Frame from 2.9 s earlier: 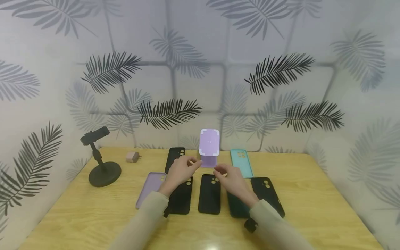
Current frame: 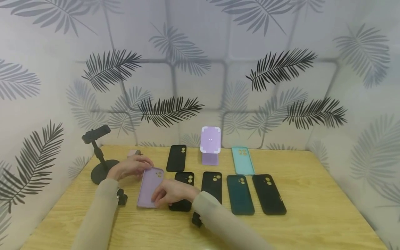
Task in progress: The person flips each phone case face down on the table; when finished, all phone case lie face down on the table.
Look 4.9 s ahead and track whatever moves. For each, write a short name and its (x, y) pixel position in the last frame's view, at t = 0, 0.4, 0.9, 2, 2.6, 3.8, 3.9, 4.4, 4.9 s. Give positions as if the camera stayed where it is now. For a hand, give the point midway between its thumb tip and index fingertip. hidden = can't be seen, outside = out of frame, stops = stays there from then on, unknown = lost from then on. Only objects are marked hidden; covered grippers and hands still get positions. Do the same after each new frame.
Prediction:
left hand: (157, 163) (158, 162) (161, 159) (163, 167) (161, 170) (160, 165) (162, 161) (170, 157) (173, 156)
right hand: (159, 197) (155, 194) (156, 187) (161, 191) (161, 194) (172, 176) (175, 173) (185, 163) (190, 163)

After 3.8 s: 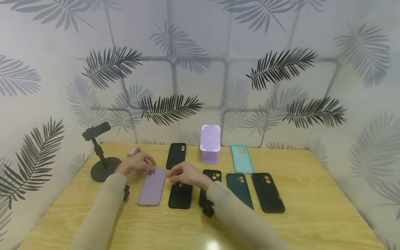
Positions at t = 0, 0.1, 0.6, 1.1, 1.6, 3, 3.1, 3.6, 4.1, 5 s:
left hand: (160, 163) (162, 159) (170, 155) (172, 154) (173, 151) (179, 153) (178, 152) (174, 153) (172, 150) (174, 158)
right hand: (172, 174) (175, 171) (184, 161) (190, 161) (184, 161) (185, 152) (187, 151) (186, 156) (185, 159) (189, 167)

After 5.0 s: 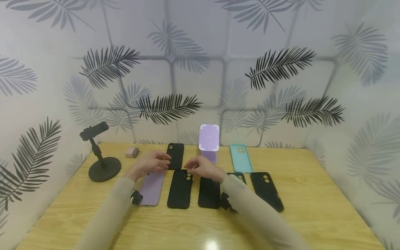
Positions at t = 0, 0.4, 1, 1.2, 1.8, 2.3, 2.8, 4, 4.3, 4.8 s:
left hand: (173, 157) (177, 164) (180, 166) (180, 167) (179, 164) (183, 164) (184, 164) (184, 162) (182, 166) (181, 168)
right hand: (188, 166) (187, 185) (185, 198) (184, 199) (186, 200) (187, 200) (182, 191) (190, 177) (192, 179) (194, 183)

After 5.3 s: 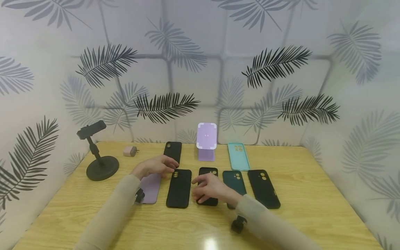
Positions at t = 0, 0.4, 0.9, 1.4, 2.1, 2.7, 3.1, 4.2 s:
left hand: (179, 165) (184, 160) (196, 166) (201, 168) (202, 162) (208, 163) (209, 165) (203, 168)
right hand: (194, 181) (203, 180) (218, 176) (216, 177) (210, 174) (208, 175) (211, 172) (218, 178)

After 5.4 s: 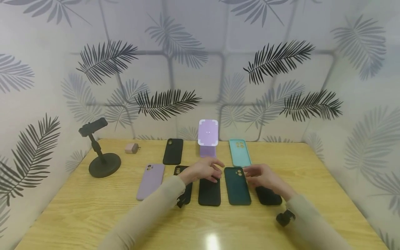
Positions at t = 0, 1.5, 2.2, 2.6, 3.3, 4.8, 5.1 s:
left hand: (221, 166) (229, 163) (231, 165) (231, 166) (230, 164) (246, 171) (247, 171)
right hand: (242, 171) (236, 176) (235, 172) (239, 169) (243, 173) (269, 179) (268, 180)

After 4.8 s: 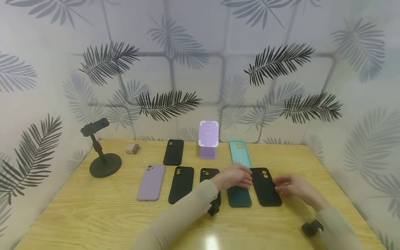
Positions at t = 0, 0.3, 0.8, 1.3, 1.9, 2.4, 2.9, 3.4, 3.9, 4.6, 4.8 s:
left hand: (247, 172) (247, 173) (248, 173) (251, 171) (259, 175) (260, 176) (258, 177) (257, 179) (257, 178) (258, 178) (256, 174)
right hand: (269, 181) (268, 181) (269, 182) (268, 182) (263, 177) (262, 175) (267, 171) (272, 172) (274, 179) stops

